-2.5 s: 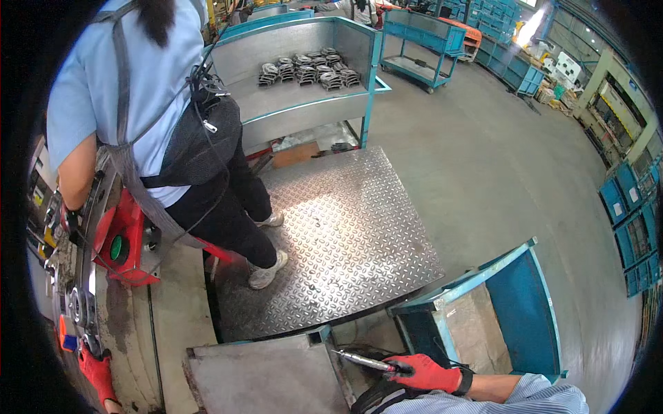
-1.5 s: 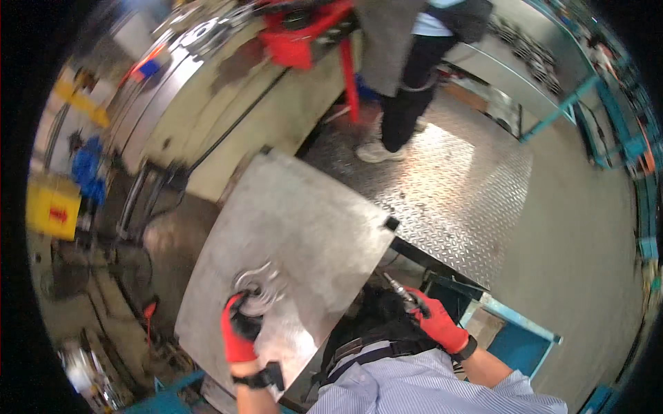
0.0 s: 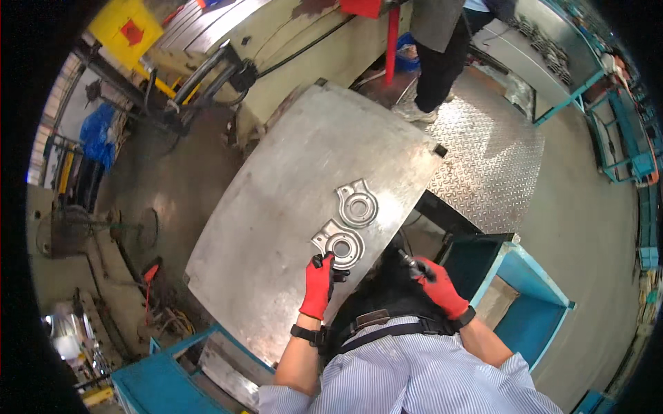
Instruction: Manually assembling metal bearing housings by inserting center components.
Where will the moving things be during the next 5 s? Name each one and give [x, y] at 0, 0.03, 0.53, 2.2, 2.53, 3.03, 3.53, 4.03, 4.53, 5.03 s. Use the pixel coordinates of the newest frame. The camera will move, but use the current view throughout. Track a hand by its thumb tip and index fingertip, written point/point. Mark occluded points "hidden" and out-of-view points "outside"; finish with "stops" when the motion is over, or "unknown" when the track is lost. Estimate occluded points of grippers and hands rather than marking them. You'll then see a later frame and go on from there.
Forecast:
pen-shaped pneumatic tool: [414, 265] [410, 270] [386, 271] [380, 273] [381, 272] [382, 271] [383, 272] [391, 263] [414, 256] [411, 254]
stamped metal bearing housing: [340, 245] [341, 248] [349, 251] [347, 249] [345, 250] [346, 250] [346, 249] [335, 248] [261, 214] [261, 216]
left hand: [335, 252]/[339, 258] [335, 257]/[339, 262] [355, 260]/[355, 257] [347, 257]/[349, 258] [347, 260]/[347, 261] [349, 258]/[348, 256] [349, 257]/[349, 256] [338, 253]/[335, 254] [304, 223]/[281, 213] [359, 219]/[342, 211]
right hand: [422, 278]/[416, 261] [416, 280]/[411, 264] [395, 279]/[392, 265] [388, 282]/[387, 267] [388, 281]/[387, 266] [389, 279]/[388, 265] [389, 279]/[387, 266] [394, 272]/[394, 258] [417, 266]/[420, 252] [414, 265]/[416, 253]

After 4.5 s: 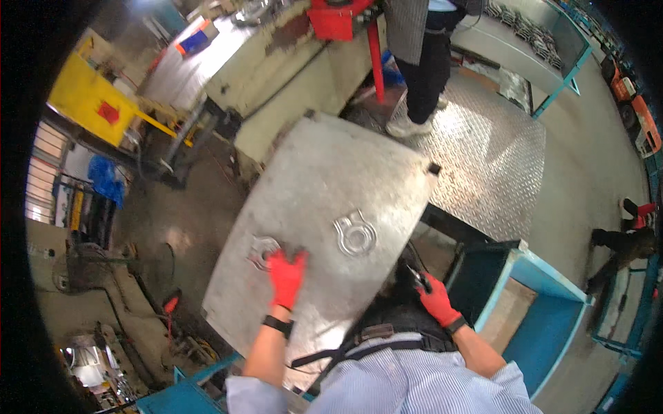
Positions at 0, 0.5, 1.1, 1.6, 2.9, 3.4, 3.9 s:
pen-shaped pneumatic tool: [418, 278] [416, 276] [400, 290] [400, 285] [412, 276] [485, 298] [524, 378]
stamped metal bearing housing: [355, 234] [357, 237] [365, 267] [366, 266] [348, 265] [259, 257] [276, 265]
left hand: [309, 256]/[286, 248] [361, 247]/[344, 240] [364, 274]/[364, 271] [367, 272]/[366, 270] [348, 272]/[348, 269] [257, 264]/[255, 267] [271, 272]/[260, 280]
right hand: [421, 288]/[424, 274] [420, 286]/[421, 274] [406, 298]/[406, 284] [404, 297]/[404, 282] [415, 287]/[416, 274] [483, 301]/[478, 298] [531, 378]/[528, 371]

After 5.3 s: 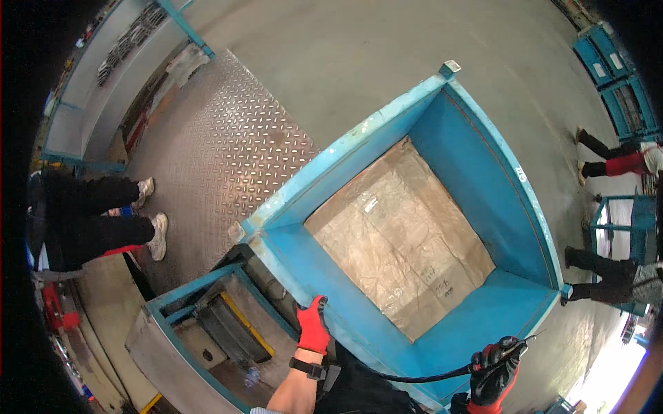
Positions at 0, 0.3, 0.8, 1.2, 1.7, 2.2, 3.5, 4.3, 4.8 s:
pen-shaped pneumatic tool: [504, 355] [495, 361] [460, 375] [353, 393] [211, 390] [204, 346] [197, 330] [221, 395] outside
large blue metal bin: [404, 238] [383, 256] [352, 304] outside stops
left hand: [326, 296]/[317, 292] [333, 292]/[327, 288] [338, 295]/[315, 291] [254, 383]/[246, 371] outside unknown
right hand: [527, 350]/[511, 345] [516, 353]/[501, 348] [470, 357]/[455, 351] [335, 385]/[334, 366] [205, 392]/[206, 381] [206, 353]/[206, 343] [201, 341]/[200, 324] [230, 399]/[217, 393] outside

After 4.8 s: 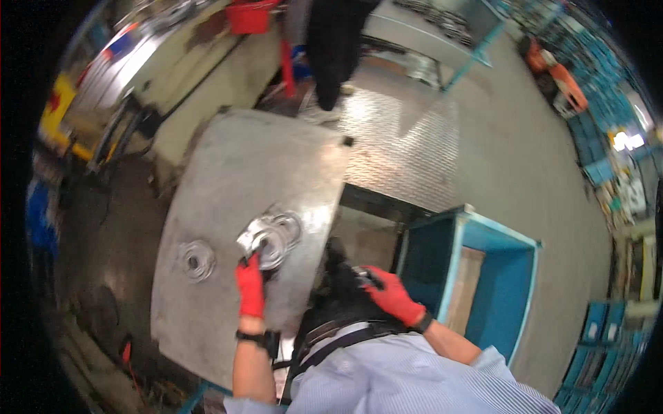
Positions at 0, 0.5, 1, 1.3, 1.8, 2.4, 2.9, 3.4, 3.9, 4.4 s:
pen-shaped pneumatic tool: [369, 277] [324, 286] [323, 285] [322, 287] [321, 290] [321, 287] [319, 289] [345, 273] [376, 263] [370, 261]
stamped metal bearing housing: [263, 243] [266, 284] [280, 280] [279, 281] [278, 281] [278, 280] [279, 281] [266, 289] [183, 262] [187, 264]
left hand: [255, 256]/[259, 257] [271, 291]/[274, 288] [287, 288]/[288, 285] [286, 288]/[287, 287] [286, 287]/[287, 285] [286, 288]/[287, 287] [285, 288]/[286, 287] [265, 298]/[267, 299] [176, 270]/[185, 282] [185, 272]/[195, 278]
right hand: [366, 288]/[362, 270] [332, 294]/[326, 279] [333, 294]/[326, 280] [331, 294]/[325, 280] [330, 295]/[324, 283] [329, 296]/[324, 283] [330, 296]/[325, 282] [347, 280]/[344, 267] [379, 268]/[376, 260] [374, 267]/[372, 256]

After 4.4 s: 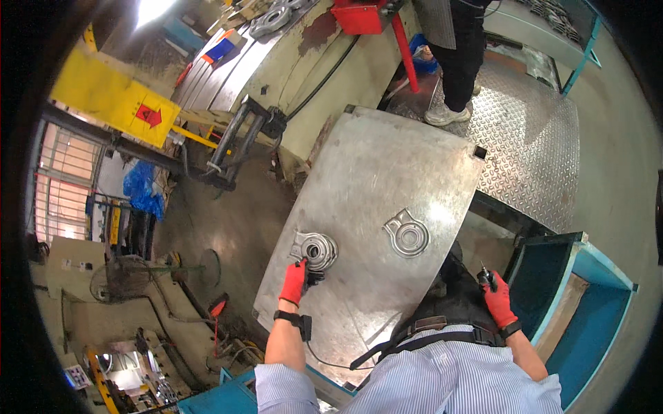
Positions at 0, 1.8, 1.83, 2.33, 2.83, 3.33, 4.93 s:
pen-shaped pneumatic tool: [488, 278] [453, 284] [452, 285] [449, 284] [449, 283] [448, 283] [490, 282]
stamped metal bearing housing: [313, 250] [317, 236] stops
stamped metal bearing housing: [407, 234] [415, 267] [415, 268] [413, 267] [412, 267] [413, 267] [317, 273]
left hand: [309, 257]/[318, 264] [419, 272]/[417, 272] [419, 272]/[416, 271] [418, 275]/[417, 269] [416, 273]/[415, 269] [418, 274]/[417, 269] [315, 278]/[317, 282]
right hand: [490, 285]/[491, 273] [456, 294]/[456, 280] [456, 294]/[456, 280] [454, 294]/[454, 280] [454, 293]/[454, 279] [454, 292]/[454, 278] [490, 289]/[492, 278]

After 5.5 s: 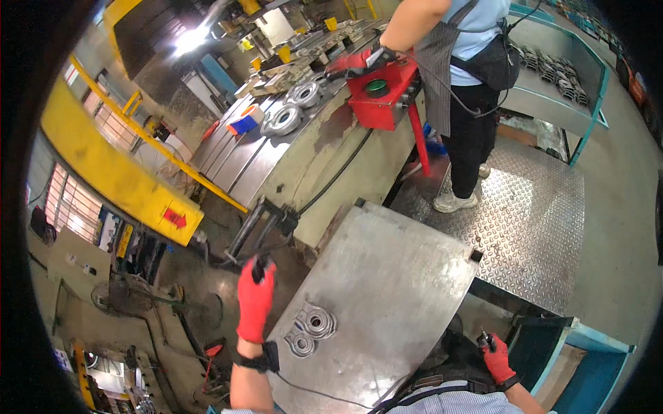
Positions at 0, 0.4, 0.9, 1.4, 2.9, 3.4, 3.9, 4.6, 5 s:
pen-shaped pneumatic tool: [488, 341] [519, 322] [530, 330] [524, 318] [465, 374] [435, 380] [427, 374] stops
stamped metal bearing housing: [284, 120] [280, 118] [292, 109] [274, 154] [393, 342] [395, 362] stops
left hand: [276, 265]/[269, 260] [285, 130]/[265, 122] [298, 134]/[280, 118] [291, 169]/[268, 139] [389, 349]/[393, 353] [398, 370]/[400, 365] stops
right hand: [489, 347]/[491, 340] [519, 331]/[522, 326] [530, 336]/[533, 331] [526, 323]/[528, 315] [467, 379]/[465, 369] [438, 387]/[436, 374] [433, 381]/[432, 369] stops

